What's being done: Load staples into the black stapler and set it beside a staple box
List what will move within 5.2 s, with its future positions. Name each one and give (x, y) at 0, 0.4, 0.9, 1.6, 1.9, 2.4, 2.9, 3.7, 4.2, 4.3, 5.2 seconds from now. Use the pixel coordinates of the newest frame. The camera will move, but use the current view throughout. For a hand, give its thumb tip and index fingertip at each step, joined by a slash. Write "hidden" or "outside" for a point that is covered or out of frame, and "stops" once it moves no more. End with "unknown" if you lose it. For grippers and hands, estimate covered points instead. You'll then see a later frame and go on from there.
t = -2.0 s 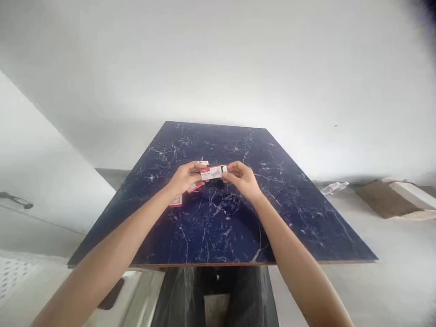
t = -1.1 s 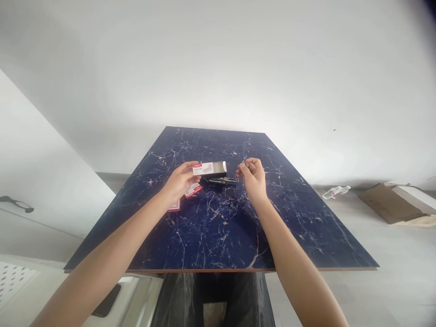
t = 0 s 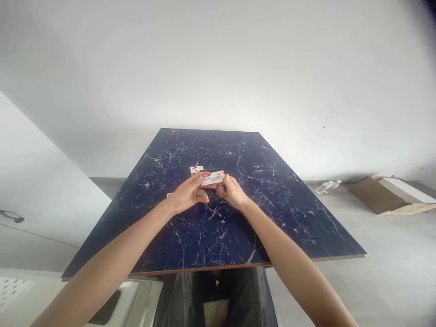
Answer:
black stapler with orange button: (210, 185) (210, 185) (213, 176) (204, 176) (205, 177) (205, 178) (205, 177) (210, 177) (220, 184) stops
red and white staple box: (213, 178) (217, 199) (215, 201) (215, 201) (215, 201) (215, 201) (215, 201) (215, 201) (226, 219) (224, 218) (224, 216)
red and white staple box: (189, 191) (189, 191) (189, 191) (189, 191) (189, 191) (189, 191) (189, 191) (185, 192) (183, 193) (190, 193) (210, 193)
strip of metal staples: (240, 168) (241, 168) (234, 172) (226, 177) hidden hidden hidden hidden hidden hidden hidden
left hand: (205, 178)/(212, 176) (215, 194)/(214, 193) (199, 181)/(201, 171) (190, 178)/(193, 170) (190, 179)/(193, 172) (191, 179)/(195, 173) (192, 180)/(195, 173) (208, 191)/(206, 174) (187, 204)/(192, 189) (194, 203)/(199, 190) (173, 218)/(186, 196)
right hand: (225, 173)/(217, 185) (244, 166)/(243, 164) (248, 175)/(244, 172) (227, 175)/(229, 175) (233, 174)/(231, 175) (223, 180)/(218, 180) (222, 182)/(219, 179) (215, 179)/(224, 167) (222, 228)/(222, 209) (224, 227)/(222, 211) (225, 224)/(224, 202)

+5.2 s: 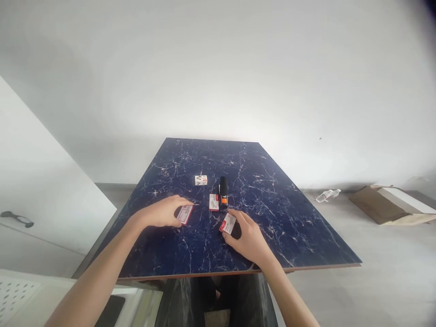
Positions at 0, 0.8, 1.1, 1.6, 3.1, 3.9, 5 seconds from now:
black stapler with orange button: (223, 193) (223, 193) (223, 193) (226, 191) (288, 180) (288, 185) (288, 185)
red and white staple box: (228, 223) (225, 220) (215, 198) (215, 200) hidden (279, 189) (279, 189)
red and white staple box: (214, 202) hidden hidden (216, 209) hidden (280, 196) (280, 196)
red and white staple box: (184, 213) (216, 201) (217, 203) (218, 206) hidden (280, 193) (280, 193)
small white printed staple box: (201, 180) (201, 180) (202, 181) (211, 185) (277, 180) stops
left hand: (181, 225)/(192, 204) (219, 210)/(217, 182) (199, 183)/(199, 171) (206, 195)/(211, 184) (280, 201)/(282, 180) (218, 184)/(210, 194) (214, 186)/(211, 193)
right hand: (228, 232)/(227, 210) (227, 230)/(224, 208) (217, 208)/(212, 185) (224, 193)/(219, 181) (281, 180)/(290, 178) (221, 192)/(225, 198) (217, 190)/(214, 188)

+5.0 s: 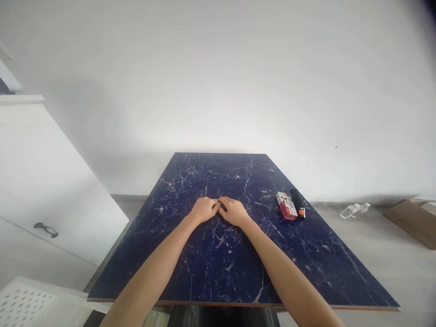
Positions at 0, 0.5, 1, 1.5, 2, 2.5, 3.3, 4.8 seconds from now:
black stapler with orange button: (298, 203) (298, 203) (298, 203) (299, 200) (297, 202) (213, 200) (180, 197) (179, 205)
red and white staple box: (288, 208) (288, 208) (288, 208) (287, 205) (284, 207) (206, 204) (170, 197) (165, 197)
red and white staple box: (289, 217) (289, 217) (289, 217) (287, 214) (284, 216) (205, 214) hidden hidden
red and white staple box: (289, 213) (289, 213) (289, 213) (287, 210) (284, 211) (205, 210) hidden hidden
small white printed staple box: (282, 197) (282, 197) (282, 197) (282, 196) (280, 197) (208, 194) (176, 188) (178, 188)
left hand: (219, 202)/(215, 209) (216, 202)/(219, 197) (216, 204)/(219, 200) (213, 206)/(218, 199) (213, 209)/(216, 203) (199, 199)/(202, 195) (175, 205)/(175, 189) (170, 198)/(171, 195)
right hand: (221, 206)/(219, 204) (223, 203)/(219, 196) (236, 196)/(232, 194) (308, 206)/(308, 205) (293, 205)/(295, 206) (211, 201)/(217, 199) (192, 195)/(187, 188) (202, 196)/(196, 196)

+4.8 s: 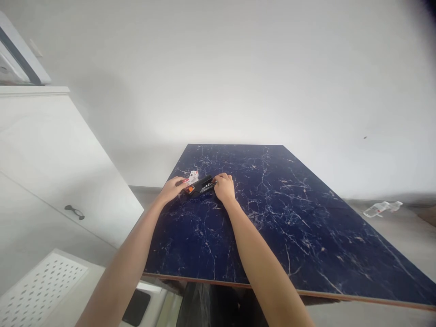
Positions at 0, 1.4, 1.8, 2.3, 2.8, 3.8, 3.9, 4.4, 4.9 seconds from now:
red and white staple box: (183, 183) (191, 171) (207, 180) (212, 185) (211, 184) (214, 181) (215, 180) (215, 181) (208, 182)
left hand: (188, 183)/(188, 181) (187, 173)/(186, 172) (200, 181)/(202, 178) (204, 184)/(206, 178) (204, 184)/(206, 181) (208, 183)/(208, 179) stops
right hand: (220, 183)/(213, 183) (224, 173)/(221, 171) (225, 182)/(222, 180) (223, 179)/(220, 182) (228, 174)/(226, 173) (225, 175)/(222, 177) (226, 175)/(223, 177) (224, 177)/(220, 177) (213, 186)/(210, 178)

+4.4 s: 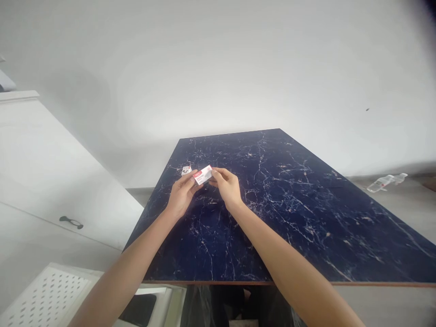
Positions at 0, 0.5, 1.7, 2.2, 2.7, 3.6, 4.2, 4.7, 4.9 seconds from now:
black stapler with orange button: hidden hidden (189, 183) (189, 185) (189, 183) (205, 190) (201, 187) stops
red and white staple box: (203, 175) (195, 178) (169, 179) hidden hidden (167, 185) hidden hidden hidden
left hand: (195, 178)/(197, 171) (193, 180)/(195, 173) (175, 180)/(178, 179) (174, 180)/(175, 180) (171, 176)/(172, 175) (190, 185)/(192, 194) (171, 179)/(170, 175) (193, 179)/(193, 170) (193, 184)/(197, 177)
right hand: (213, 170)/(210, 170) (202, 181)/(199, 173) (209, 182)/(209, 170) (216, 179)/(213, 173) (218, 179)/(216, 170) (227, 185)/(220, 179) (221, 183)/(220, 174) (215, 184)/(216, 175) (217, 185)/(218, 176)

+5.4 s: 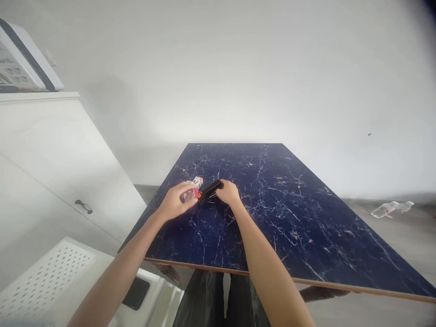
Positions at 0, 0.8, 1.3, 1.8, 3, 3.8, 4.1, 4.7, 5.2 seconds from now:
black stapler with orange button: (210, 191) (219, 182) (248, 195) (226, 198) (228, 195) (229, 196) (229, 196) (229, 196) hidden
red and white staple box: hidden (198, 199) (228, 214) (228, 214) (228, 214) (239, 190) (234, 196) (230, 192) (235, 193)
red and white staple box: (189, 194) (222, 232) (222, 232) (222, 232) (222, 232) (225, 225) stops
small white printed staple box: (198, 182) (200, 183) (231, 190) stops
left hand: (196, 198)/(199, 187) (202, 190)/(203, 180) (231, 198)/(232, 185) (220, 194)/(224, 190) (214, 198)/(216, 195) (221, 186)/(228, 183) (227, 192)/(234, 190) (222, 186)/(225, 186) (225, 190)/(230, 187)
right hand: (219, 189)/(217, 187) (230, 186)/(228, 183) (260, 197)/(259, 196) (241, 201)/(237, 195) (223, 238)/(222, 232) (243, 197)/(240, 193) (239, 202)/(236, 189) (243, 193)/(239, 191) (245, 193)/(243, 193)

